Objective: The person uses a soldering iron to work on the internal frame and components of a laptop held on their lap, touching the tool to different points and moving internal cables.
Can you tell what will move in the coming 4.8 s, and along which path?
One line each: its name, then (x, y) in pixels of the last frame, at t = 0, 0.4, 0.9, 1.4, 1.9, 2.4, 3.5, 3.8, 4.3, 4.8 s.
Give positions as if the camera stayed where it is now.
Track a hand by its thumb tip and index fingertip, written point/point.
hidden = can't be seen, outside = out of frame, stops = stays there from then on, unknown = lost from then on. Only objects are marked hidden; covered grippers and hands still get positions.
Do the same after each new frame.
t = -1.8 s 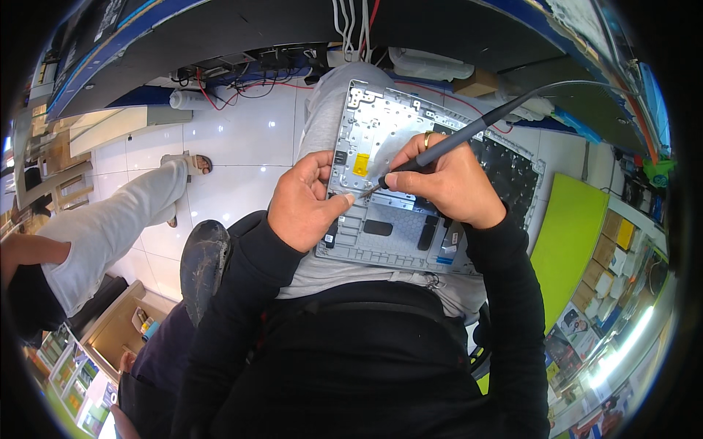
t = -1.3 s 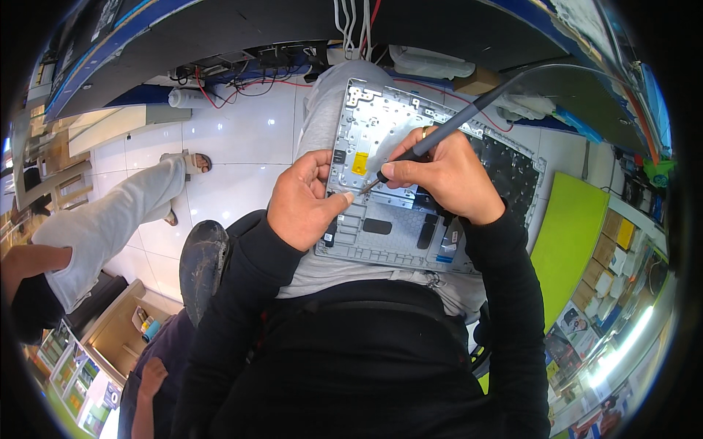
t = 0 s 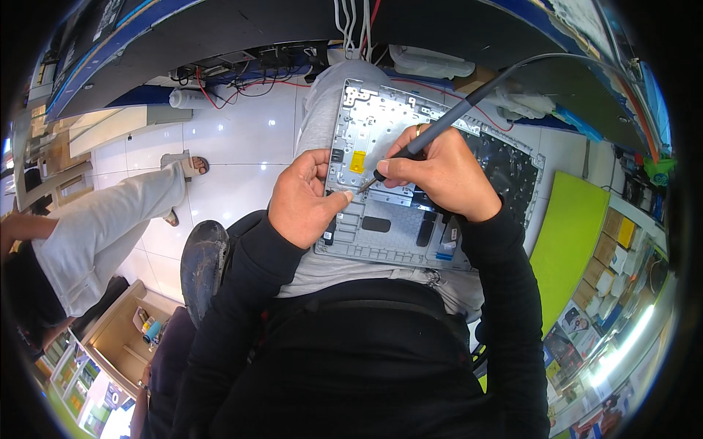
gray soldering iron: (424, 138) (434, 142) (432, 141) (437, 143) (434, 144) (453, 147) (457, 177) (457, 176) (445, 174) (440, 174)
right hand: (385, 168)/(391, 166) (392, 165)/(396, 166) (388, 170)/(391, 166) (387, 172)/(393, 167) (386, 175)/(390, 166) (397, 167)/(401, 162) (406, 182)/(413, 173) (401, 181)/(407, 172) (383, 182)/(391, 175) (379, 182)/(387, 174)

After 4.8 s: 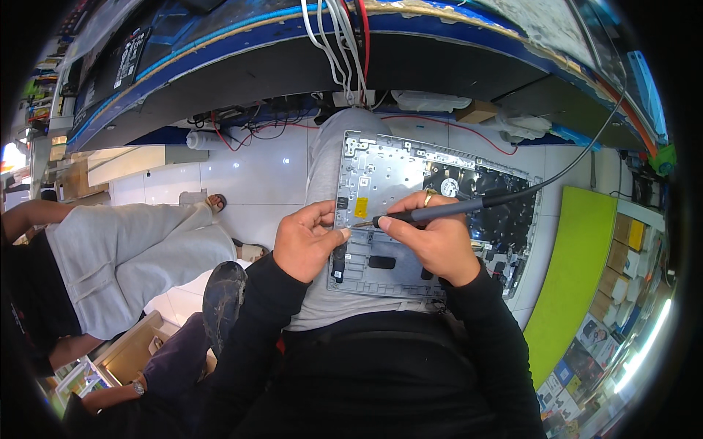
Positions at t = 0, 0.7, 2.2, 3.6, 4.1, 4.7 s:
gray soldering iron: (439, 212) (437, 199) (458, 210) (478, 202) (567, 235) (645, 203)
right hand: (384, 224)/(392, 216) (379, 215)/(389, 213) (416, 208)/(420, 209) (454, 193)/(452, 195) (567, 225)/(558, 224) (650, 199)/(644, 181)

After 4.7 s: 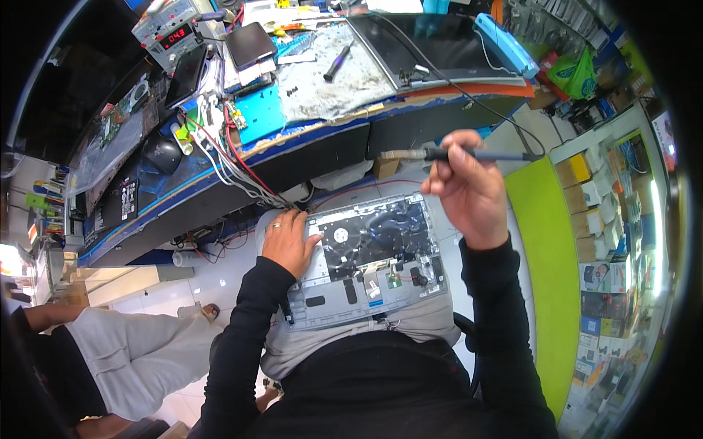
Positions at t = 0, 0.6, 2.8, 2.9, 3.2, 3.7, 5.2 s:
gray soldering iron: (456, 154) outside outside outside outside outside outside
silver laptop top case with keyboard: (360, 261) (363, 256) (349, 250) stops
left hand: (315, 237)/(303, 216) (315, 228)/(309, 231) (307, 225)/(303, 231) stops
right hand: (456, 147)/(444, 141) outside outside outside outside outside outside

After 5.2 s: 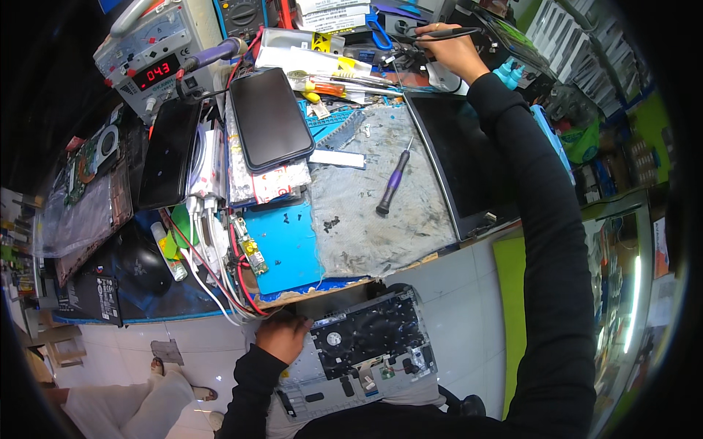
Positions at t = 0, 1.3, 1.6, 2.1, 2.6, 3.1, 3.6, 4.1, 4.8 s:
gray soldering iron: (437, 35) (452, 11) (423, 10) hidden hidden hidden hidden hidden hidden
silver laptop top case with keyboard: (354, 352) (351, 354) (350, 353) (344, 355) (349, 352) (356, 359) outside outside outside
left hand: (308, 322)/(303, 325) (309, 324)/(304, 325) (306, 324)/(300, 325) (285, 320)/(283, 318) (266, 347)/(256, 334) (270, 346)/(259, 340) outside outside outside
right hand: (419, 41)/(415, 34) (445, 7)/(440, 13) (405, 16)/(415, 25) (418, 29)/(409, 33) (435, 322)/(437, 318) (437, 335)/(436, 327) (460, 413)/(461, 403) (455, 418)/(462, 409) (451, 419)/(459, 409)

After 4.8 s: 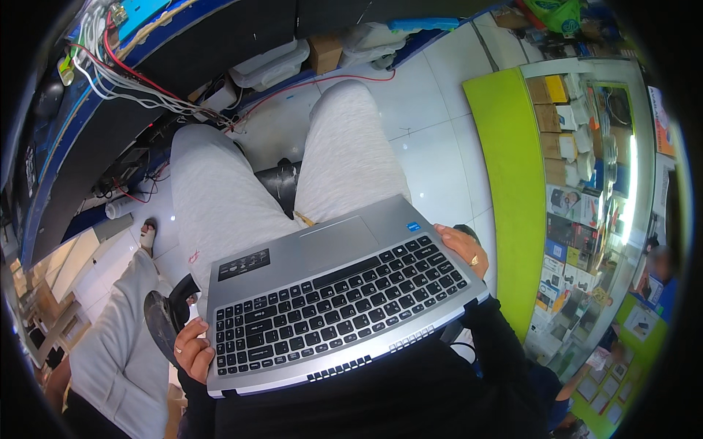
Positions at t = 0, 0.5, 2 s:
silver laptop top case with keyboard: (341, 299) (337, 294) (283, 164)
left hand: (223, 346)/(208, 351) (215, 340)/(197, 343) (198, 183)/(179, 167)
right hand: (437, 252)/(445, 234) (435, 255)/(446, 237) (394, 120)/(395, 115)

